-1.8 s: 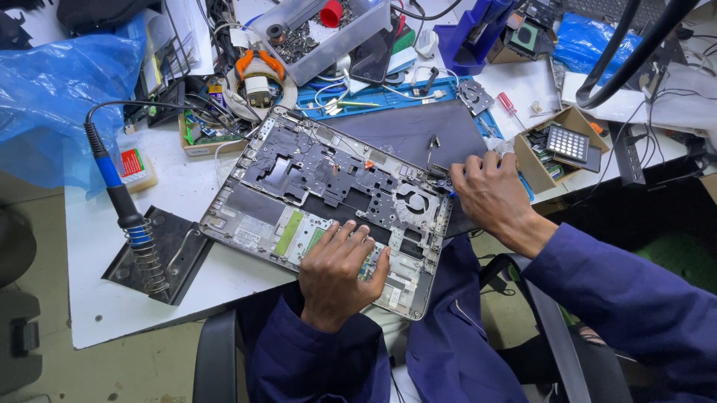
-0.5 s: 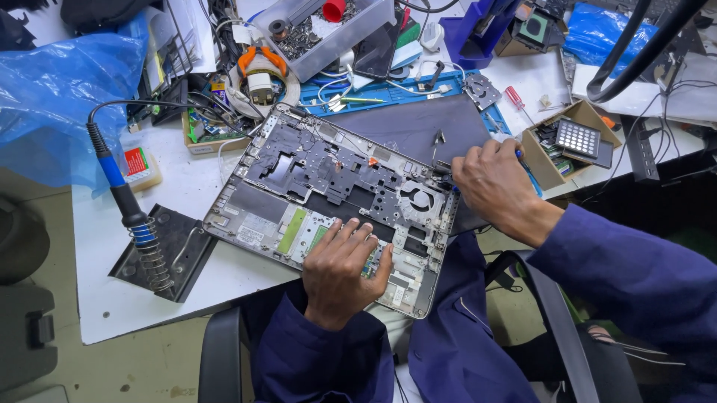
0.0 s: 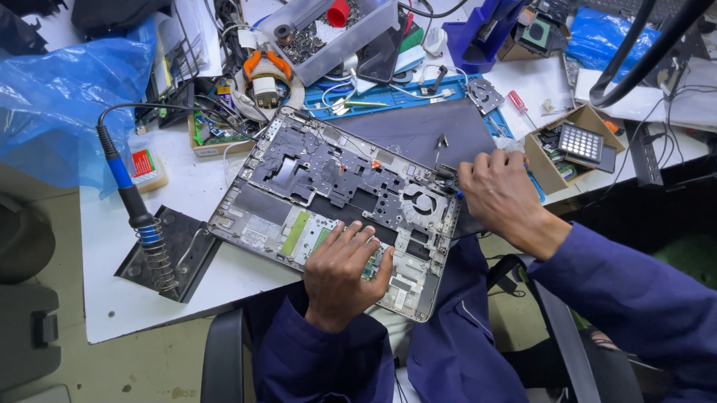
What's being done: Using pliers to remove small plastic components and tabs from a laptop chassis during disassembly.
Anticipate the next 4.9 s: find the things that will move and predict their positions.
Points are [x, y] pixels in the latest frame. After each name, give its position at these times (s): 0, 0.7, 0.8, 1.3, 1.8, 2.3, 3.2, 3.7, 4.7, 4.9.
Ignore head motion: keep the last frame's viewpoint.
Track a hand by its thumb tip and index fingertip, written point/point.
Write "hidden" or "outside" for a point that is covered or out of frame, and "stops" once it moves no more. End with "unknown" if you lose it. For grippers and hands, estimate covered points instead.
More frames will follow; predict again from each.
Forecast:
left hand: [392, 250]/[381, 242] [390, 249]/[381, 242] [391, 249]/[382, 242] [464, 264]/[445, 221] [456, 262]/[446, 223] [456, 258]/[446, 217] stops
right hand: [474, 177]/[485, 181] [481, 180]/[481, 178] [481, 180]/[481, 178] [471, 176]/[476, 176] [463, 170]/[479, 176] [473, 207]/[474, 178] [481, 174]/[477, 180] [482, 188]/[480, 189] [475, 172]/[476, 183] [473, 173]/[475, 183]

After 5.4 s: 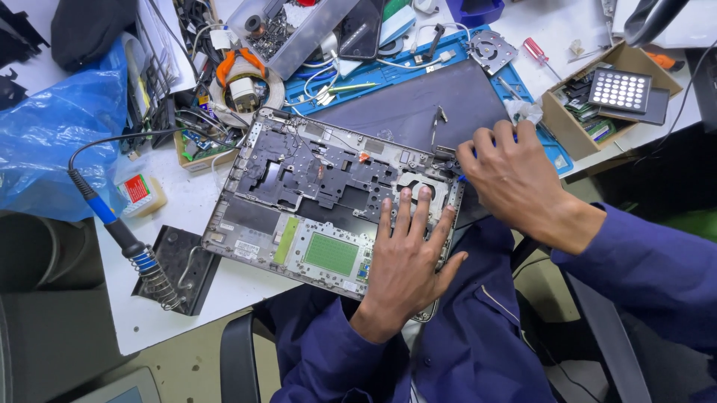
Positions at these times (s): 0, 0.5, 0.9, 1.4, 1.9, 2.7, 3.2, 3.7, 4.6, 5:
blue-handled cutting pliers: [463, 172] [456, 196] [475, 176] [474, 177] [473, 177] [467, 177] [463, 174] [464, 186] [503, 201] [495, 196]
left hand: [466, 254]/[451, 208] [464, 252]/[450, 210] [465, 255]/[451, 206] [466, 255]/[452, 205] [466, 255]/[452, 207] [466, 253]/[451, 209] [467, 254]/[452, 210] [465, 258]/[453, 210] [460, 230]/[453, 204] [460, 236]/[451, 209]
right hand: [487, 162]/[482, 153] [487, 190]/[478, 172] [496, 177]/[495, 164] [491, 181]/[492, 167] [487, 189]/[489, 165] [492, 178]/[482, 161] [488, 169]/[482, 160] [491, 182]/[492, 182] [489, 212]/[501, 183] [485, 207]/[495, 176]

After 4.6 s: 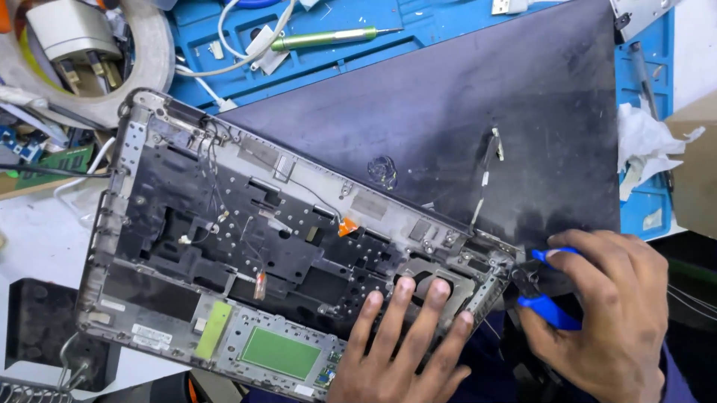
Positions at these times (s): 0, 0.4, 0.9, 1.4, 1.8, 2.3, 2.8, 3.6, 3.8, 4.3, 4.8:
blue-handled cutting pliers: [543, 288] [536, 287] [534, 285] [536, 294] [529, 286] outside outside [520, 275] [515, 276] [521, 268] [523, 256]
left hand: [472, 364]/[471, 314] [469, 363]/[466, 308] [470, 362]/[466, 307] [474, 371]/[469, 314] [475, 377]/[470, 321] outside outside [386, 394]/[370, 358] [383, 390]/[367, 356] [390, 390]/[370, 356] [392, 381]/[368, 353]
right hand: [516, 292]/[552, 259] [515, 292]/[547, 254] [509, 294]/[546, 253] [511, 294]/[529, 251] [509, 285]/[541, 248] outside outside [529, 298]/[570, 258] [526, 295]/[570, 264] [586, 291]/[576, 268] [559, 269]/[572, 249]

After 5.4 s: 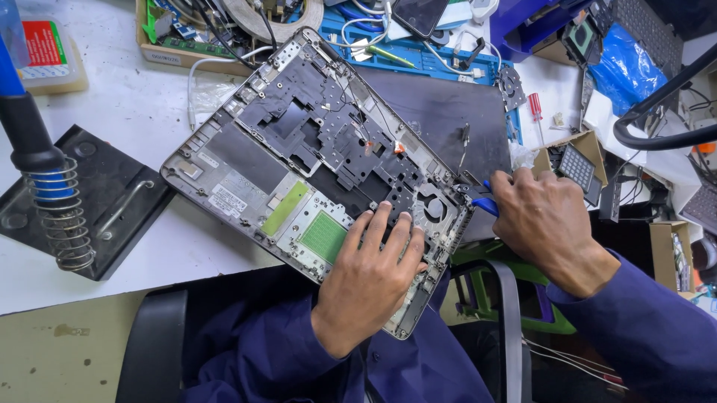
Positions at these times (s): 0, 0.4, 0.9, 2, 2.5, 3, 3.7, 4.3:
blue-handled cutting pliers: [484, 198] [486, 201] [506, 201] [480, 193] [480, 191] [475, 190] [459, 187] [513, 206]
right hand: [513, 195]/[514, 195] [481, 214]/[509, 189] [502, 214]/[509, 172] [501, 179]/[507, 181] [506, 181]/[506, 174] [490, 177]/[505, 171] [478, 157]/[496, 195] [502, 220]/[514, 178]

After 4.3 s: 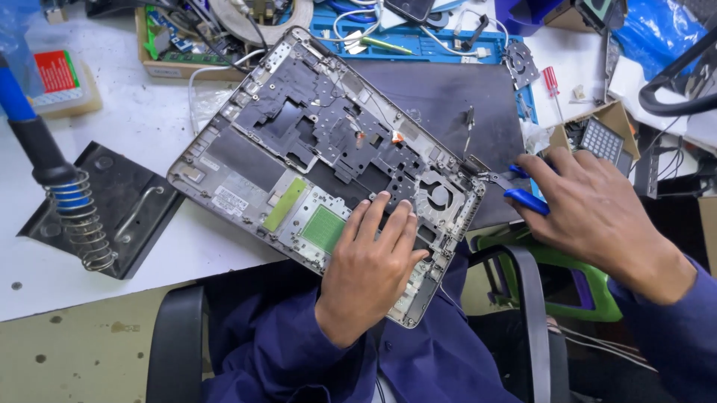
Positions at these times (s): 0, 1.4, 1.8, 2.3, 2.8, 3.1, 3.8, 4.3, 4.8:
blue-handled cutting pliers: [521, 189] [502, 202] [495, 196] [490, 196] [491, 201] [486, 201] [496, 201] [512, 194] [497, 193]
left hand: [427, 252]/[412, 216] [453, 266]/[434, 208] [452, 265]/[434, 207] [450, 261]/[435, 207] stops
right hand: [510, 204]/[521, 159] [514, 219]/[534, 187] [507, 206]/[529, 189] [493, 199]/[522, 201] [509, 210]/[523, 214] [506, 220]/[516, 217] [507, 212]/[527, 208] [527, 208]/[534, 169] [497, 214]/[513, 174]

